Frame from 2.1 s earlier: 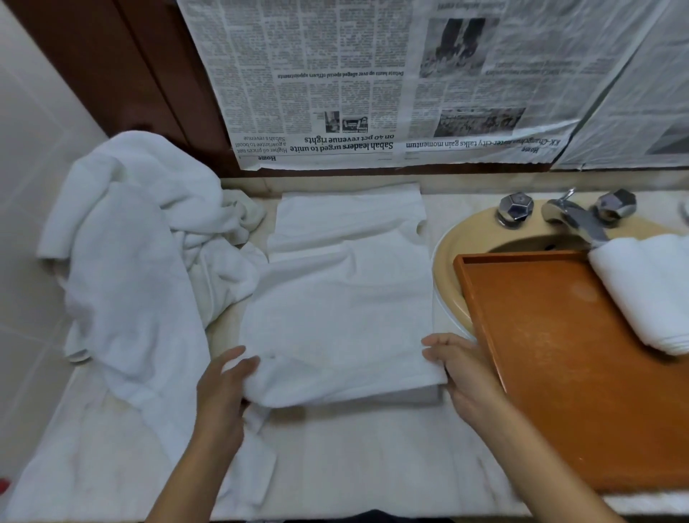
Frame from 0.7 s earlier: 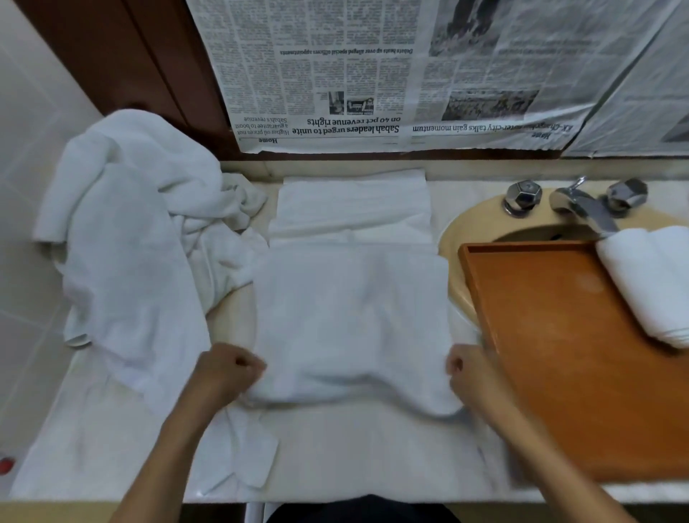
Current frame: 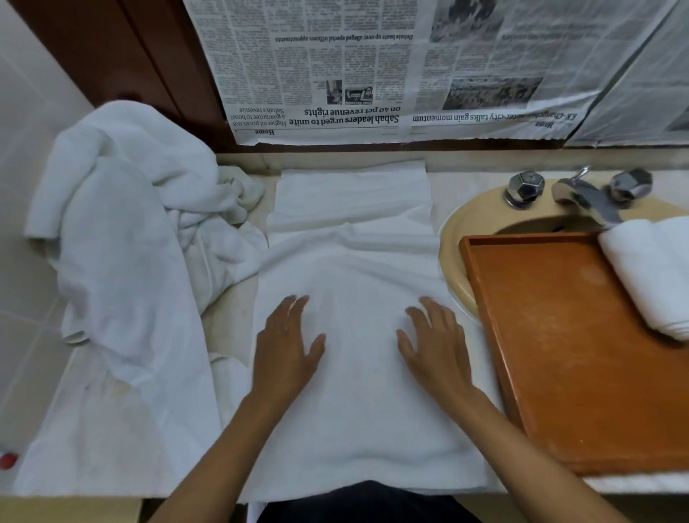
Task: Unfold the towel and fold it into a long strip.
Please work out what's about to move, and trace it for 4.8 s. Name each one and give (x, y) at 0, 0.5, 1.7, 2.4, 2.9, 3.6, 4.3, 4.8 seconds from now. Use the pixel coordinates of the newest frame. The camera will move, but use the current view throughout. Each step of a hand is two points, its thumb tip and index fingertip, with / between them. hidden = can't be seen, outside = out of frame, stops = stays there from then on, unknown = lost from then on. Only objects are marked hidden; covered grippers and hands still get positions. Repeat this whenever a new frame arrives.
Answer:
white hand towel: (357, 324) (359, 314) (361, 297) (357, 271) (355, 266) (358, 281) (353, 281) (354, 291)
left hand: (321, 337)/(303, 306) (320, 381)/(309, 352) (330, 263)/(316, 245) (324, 225)/(301, 214) (338, 209)/(323, 190) (329, 290)/(309, 267) (333, 285)/(318, 263) (325, 261)/(309, 242)
right hand: (403, 334)/(409, 320) (416, 356)/(425, 368) (387, 263)/(397, 250) (384, 212)/(401, 193) (365, 209)/(372, 190) (388, 286)/(410, 264) (373, 277)/(390, 259) (388, 266)/(405, 242)

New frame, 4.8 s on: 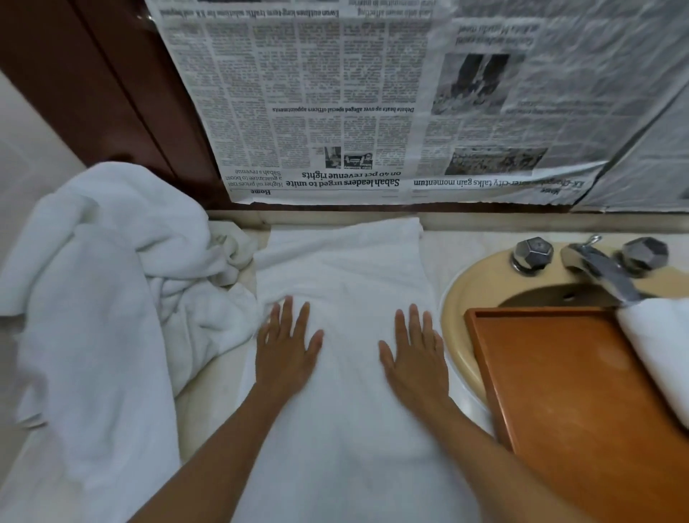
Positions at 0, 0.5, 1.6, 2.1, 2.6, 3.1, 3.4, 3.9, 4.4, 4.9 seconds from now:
white hand towel: (350, 367) (345, 377) (344, 348) (339, 358) (340, 368) (338, 369) (338, 370) (331, 361) (337, 358) (342, 384)
left hand: (319, 333)/(303, 306) (295, 434)/(283, 392) (285, 411)/(261, 369) (244, 484)/(221, 457) (239, 486)/(210, 487) (227, 465)/(218, 479) (252, 414)/(242, 411) (339, 332)/(341, 334) (338, 343)/(352, 349) (327, 374)/(349, 389)
right hand: (387, 341)/(406, 310) (402, 413)/(416, 370) (412, 391)/(427, 367) (441, 463)/(457, 452) (451, 481)/(468, 488) (451, 478)/(461, 492) (432, 437)/(428, 438) (356, 362)/(362, 359) (338, 360)/(355, 361) (342, 378)/(362, 389)

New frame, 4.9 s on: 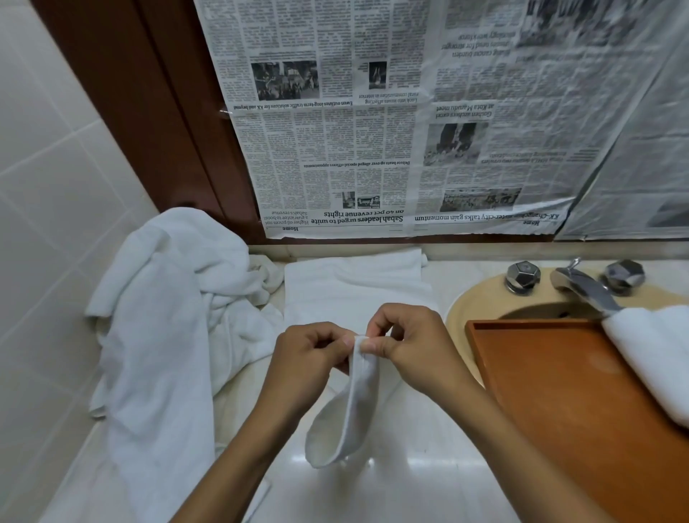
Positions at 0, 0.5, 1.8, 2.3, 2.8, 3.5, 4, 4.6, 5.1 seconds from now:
white hand towel: (357, 345) (356, 359) (365, 377) (364, 426) (350, 424) (375, 436) (365, 436) (349, 408) (367, 435)
left hand: (346, 339)/(363, 347) (380, 380)/(365, 369) (315, 318)/(309, 329) (315, 294)/(312, 305) (312, 282)/(309, 291) (344, 280)/(338, 285) (332, 281)/(326, 287) (310, 257)/(304, 262) (326, 272)/(322, 282)
right hand: (357, 344)/(372, 346) (356, 366)/(373, 367) (394, 436)/(447, 431) (372, 422)/(403, 455) (389, 454)/(431, 487) (422, 448)/(450, 463) (385, 377)/(402, 377) (348, 370)/(359, 382) (380, 448)/(388, 473)

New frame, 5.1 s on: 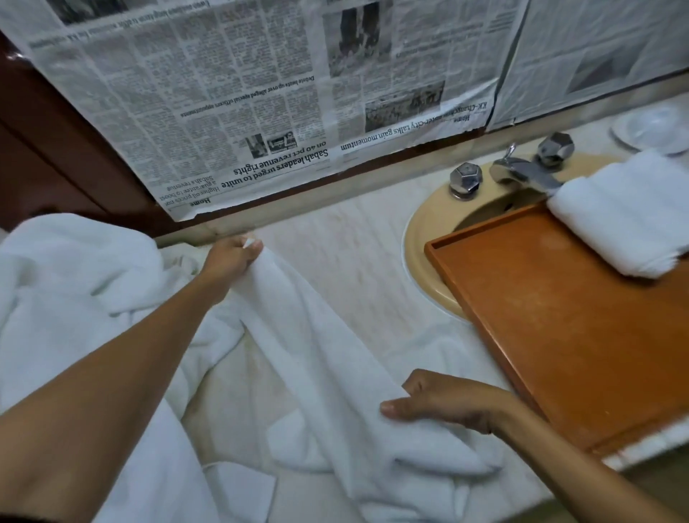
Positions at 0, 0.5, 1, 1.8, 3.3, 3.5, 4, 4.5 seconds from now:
white hand towel: (361, 399) (367, 385) (362, 372) (356, 375) (350, 378) (361, 383) (361, 373) (360, 355)
left hand: (261, 241)/(260, 253) (298, 230)/(291, 233) (311, 230)/(302, 231) (352, 294)/(346, 270) (332, 271)/(327, 252) (362, 302)/(353, 272) (351, 304)/(341, 282) (352, 288)/(341, 267)
right hand: (380, 415)/(395, 432) (388, 392)/(398, 400) (413, 377)/(437, 407) (368, 438)/(380, 445) (459, 462)/(499, 487) (460, 452)/(488, 486) (433, 437)/(442, 447) (468, 464)/(505, 489)

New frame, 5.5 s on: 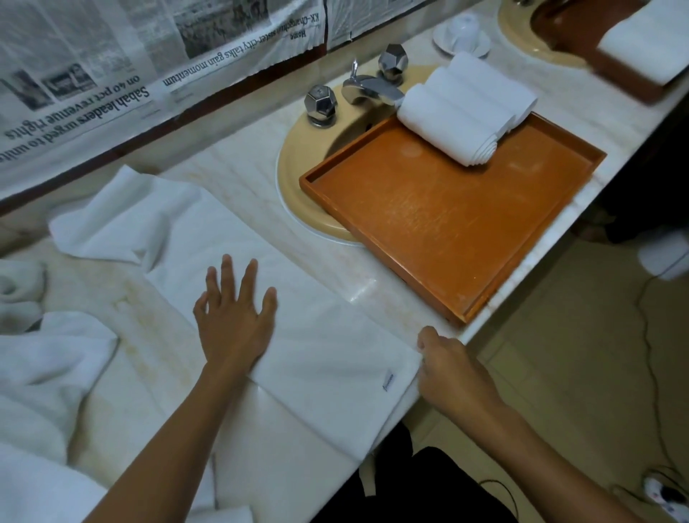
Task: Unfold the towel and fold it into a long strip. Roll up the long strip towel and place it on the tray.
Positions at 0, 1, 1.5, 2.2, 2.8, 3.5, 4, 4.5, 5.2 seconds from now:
white hand towel: (264, 307) (258, 315) (262, 317) (270, 315) (269, 322) (267, 326) (263, 330) (257, 328) (257, 332)
left hand: (267, 291)/(249, 263) (198, 309)/(171, 292) (330, 388)/(295, 367) (359, 433)/(334, 400) (328, 455)/(315, 430) (330, 464)/(321, 454) (316, 479)/(306, 470) (291, 453)/(285, 455) (317, 473)/(322, 434)
right hand: (426, 362)/(420, 349) (332, 340)/(337, 294) (339, 335)/(337, 296) (357, 401)/(342, 361) (354, 449)/(334, 404) (359, 426)/(338, 403) (386, 391)/(373, 392) (370, 362)/(371, 374) (378, 389)/(347, 408)

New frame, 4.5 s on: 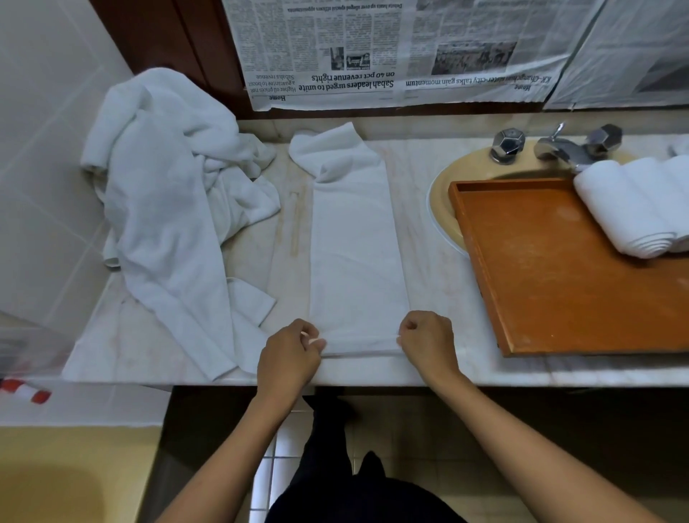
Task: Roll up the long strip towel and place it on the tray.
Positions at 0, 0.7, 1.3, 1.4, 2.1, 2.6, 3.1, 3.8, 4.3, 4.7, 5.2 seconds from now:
white hand towel: (355, 243) (354, 243) (355, 243) (356, 242) (348, 243) (348, 241) (349, 242) (346, 243) (347, 241) (346, 245) (342, 250)
left hand: (317, 334)/(314, 332) (323, 359)/(344, 339) (321, 351)/(329, 339) (322, 344)/(324, 339) (312, 314)/(314, 315) (304, 312)/(303, 314) (310, 342)/(316, 330) (316, 316)/(314, 302) (322, 334)/(323, 320) (326, 326)/(326, 317) (310, 319)/(317, 318)
right hand: (410, 330)/(404, 338) (402, 351)/(371, 341) (400, 343)/(388, 336) (398, 335)/(388, 329) (391, 325)/(391, 319) (392, 315)/(394, 314) (394, 348)/(380, 334) (391, 318)/(389, 313) (396, 336)/(385, 320) (393, 328)/(392, 320) (390, 315)/(391, 308)

